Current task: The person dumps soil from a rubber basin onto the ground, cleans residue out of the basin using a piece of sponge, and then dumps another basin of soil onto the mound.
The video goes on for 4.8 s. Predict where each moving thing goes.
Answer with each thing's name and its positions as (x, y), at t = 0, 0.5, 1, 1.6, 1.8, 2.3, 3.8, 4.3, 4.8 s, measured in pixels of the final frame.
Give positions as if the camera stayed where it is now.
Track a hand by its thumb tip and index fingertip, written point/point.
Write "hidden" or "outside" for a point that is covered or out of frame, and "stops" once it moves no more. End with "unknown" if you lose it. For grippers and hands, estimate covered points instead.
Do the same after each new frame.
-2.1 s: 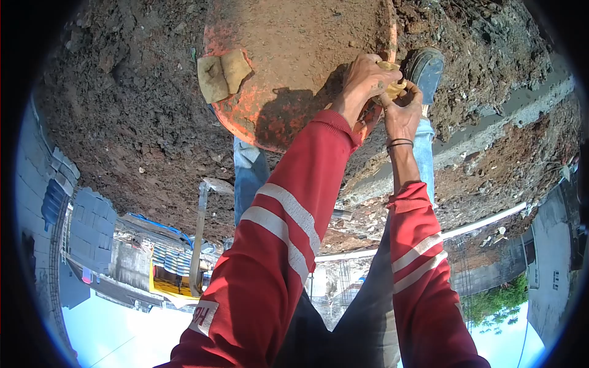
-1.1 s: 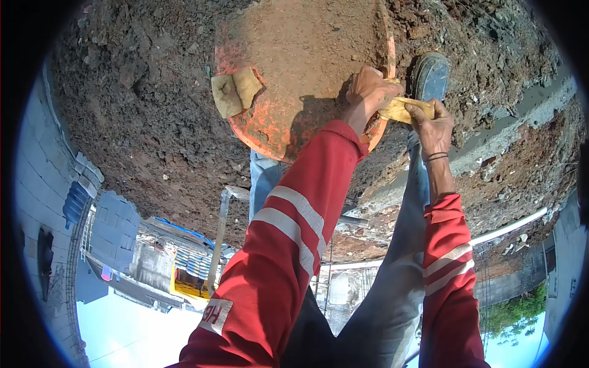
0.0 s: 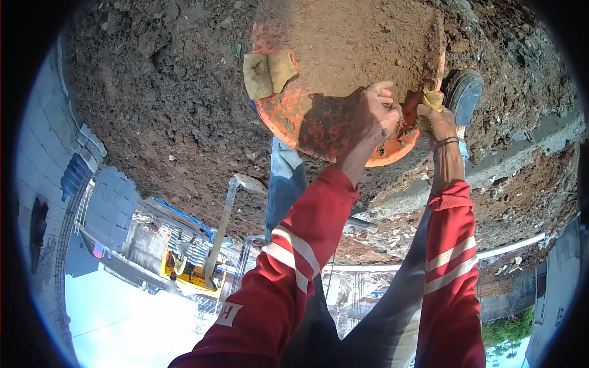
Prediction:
orange plastic basin: (348, 74) (348, 76) (348, 73) (349, 71) (348, 70) (348, 68) (341, 59) (344, 68) (345, 69)
long yellow sponge pad: (432, 102) (432, 100) (434, 78) (437, 77) (436, 77) (402, 74) (402, 74) (402, 74) (415, 80)
left hand: (389, 102)/(384, 80) (275, 64)/(269, 61) (275, 61)/(265, 66) (275, 64)/(258, 72) (278, 62)/(261, 66) (282, 77)/(261, 66) (275, 74)/(261, 64) (268, 75)/(252, 50) (266, 74)/(268, 47)
right hand: (417, 102)/(419, 100) (419, 96)/(425, 91) (416, 77)/(445, 83) (421, 76)/(431, 83) (427, 77)/(434, 83) (287, 70)/(299, 60) (334, 64)/(337, 60) (269, 70)/(274, 70) (406, 89)/(400, 69)

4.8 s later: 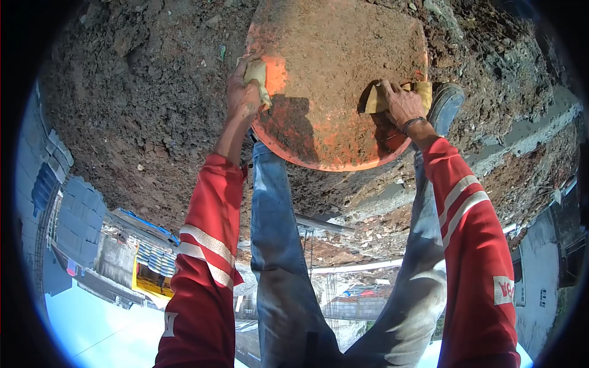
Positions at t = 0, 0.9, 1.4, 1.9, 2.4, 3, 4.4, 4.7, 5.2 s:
orange plastic basin: (337, 81) (342, 80) (334, 75) (338, 79) (318, 35) (328, 34) (339, 42) stops
long yellow sponge pad: (405, 96) (433, 99) (427, 99) (422, 86) (427, 56) (422, 47) (430, 79) (423, 90) (412, 78)
wide tan sponge pad: (257, 79) (258, 81) (252, 83) (251, 84) (214, 79) hidden (321, 28) stops
left hand: (256, 82)/(260, 53) (249, 85)/(255, 56) (244, 82)/(249, 56) (247, 84)/(251, 58) (213, 75)/(204, 44) (290, 55)/(296, 5) (422, 87)/(431, 68) (423, 96)/(416, 86) (413, 92)/(405, 67)
right hand: (393, 102)/(388, 82) (444, 96)/(439, 86) (439, 96)/(450, 87) (414, 88)/(427, 87) (422, 51)/(419, 40) (410, 43)/(415, 36) (415, 73)/(419, 64) (426, 92)/(425, 79) (412, 85)/(413, 87)

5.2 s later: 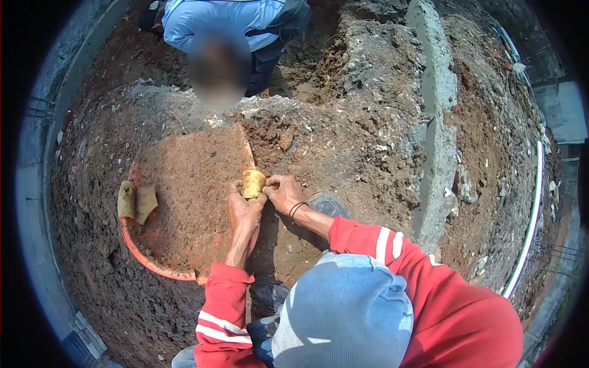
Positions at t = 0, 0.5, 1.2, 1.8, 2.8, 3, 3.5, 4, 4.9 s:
orange plastic basin: (189, 202) (184, 203) (196, 204) (183, 221) (184, 233) (178, 242) (177, 244) (177, 238) (176, 239)
orange scraper piece: hidden hidden hidden hidden (219, 205) (190, 213) (153, 232) (231, 279) (228, 265)
long yellow sponge pad: (252, 183) (243, 179) (265, 201) (185, 294) (182, 305) stops
left hand: (263, 191)/(243, 181) (239, 186)/(237, 173) (274, 214)/(257, 197) (182, 307)/(187, 285) (182, 296)/(173, 300) (181, 297)/(172, 298) stops
right hand: (266, 186)/(272, 187) (230, 178)/(233, 180) (432, 175)/(431, 169) (460, 172)/(463, 174) (217, 205)/(214, 197) (191, 210)/(189, 202) (159, 227)/(155, 226) (230, 269)/(220, 271) (227, 257)/(218, 257)

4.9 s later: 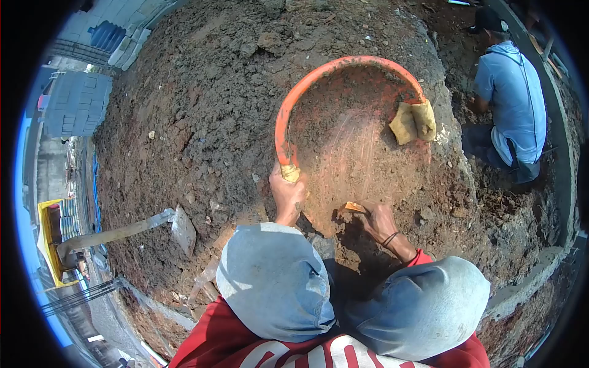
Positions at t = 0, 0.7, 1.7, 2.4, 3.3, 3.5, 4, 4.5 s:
orange plastic basin: (353, 140) (354, 139) (358, 144) (352, 148) (354, 145) (357, 145) (364, 147) (278, 148)
orange scraper piece: (355, 208) (327, 182) (409, 188) (350, 117) (401, 157) (378, 205) hidden hidden
long yellow sponge pad: (290, 173) (289, 177) (290, 174) (291, 176) (288, 174) (288, 173) (314, 173) (314, 173)
left hand: (302, 170)/(296, 160) (302, 174)/(295, 159) (305, 172)/(295, 154) (305, 175)/(297, 160) (301, 169)/(288, 157) (301, 166)/(286, 155) (342, 70)/(345, 43) (194, 160)/(197, 142)
right hand: (364, 205)/(359, 196) (338, 184)/(333, 172) (418, 196)/(419, 184) (360, 129)/(358, 118) (410, 165)/(408, 154) (392, 209)/(387, 199) (451, 308)/(452, 302) (458, 266)/(460, 260)

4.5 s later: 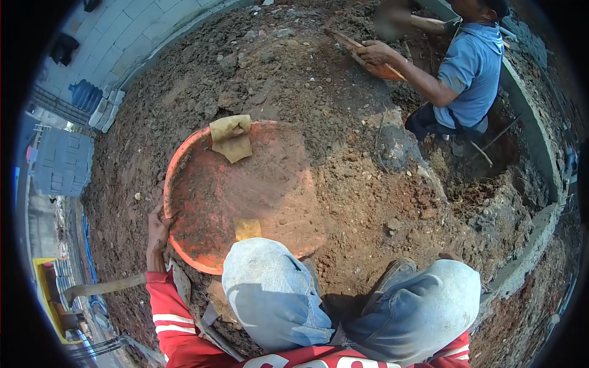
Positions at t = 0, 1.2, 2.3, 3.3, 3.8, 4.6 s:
orange plastic basin: (244, 195) (284, 155) (324, 117) (438, 157) (446, 119) (429, 99)
muddy tan-rimmed basin: (354, 57) (354, 57) (354, 57) (354, 57) (354, 57) (329, 57)
left hand: (177, 213)/(178, 198) (223, 213)/(226, 210) (299, 146)/(309, 152) (213, 121)/(217, 125) (238, 70)/(239, 79) (335, 98)/(339, 108)
right hand: (437, 261)/(439, 255) (336, 197)/(334, 191) (402, 136)/(401, 136) (462, 119)/(455, 120) (460, 68)/(453, 76) (434, 43)/(423, 59)

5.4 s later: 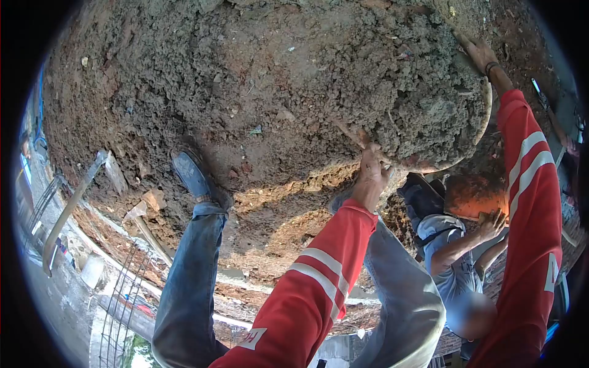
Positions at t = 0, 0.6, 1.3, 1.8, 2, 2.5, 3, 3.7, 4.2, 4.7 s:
muddy tan-rimmed basin: (414, 97) (322, 160) (288, 174) (286, 262) hidden hidden hidden outside outside outside
left hand: (379, 141)/(380, 142) (258, 174)/(261, 173) (203, 163)/(221, 159) (176, 211)/(189, 200) outside/(154, 337) unknown
right hand: (455, 35)/(463, 34) (407, 155)/(415, 166) (366, 143)/(353, 158) (385, 255)/(372, 240) unknown

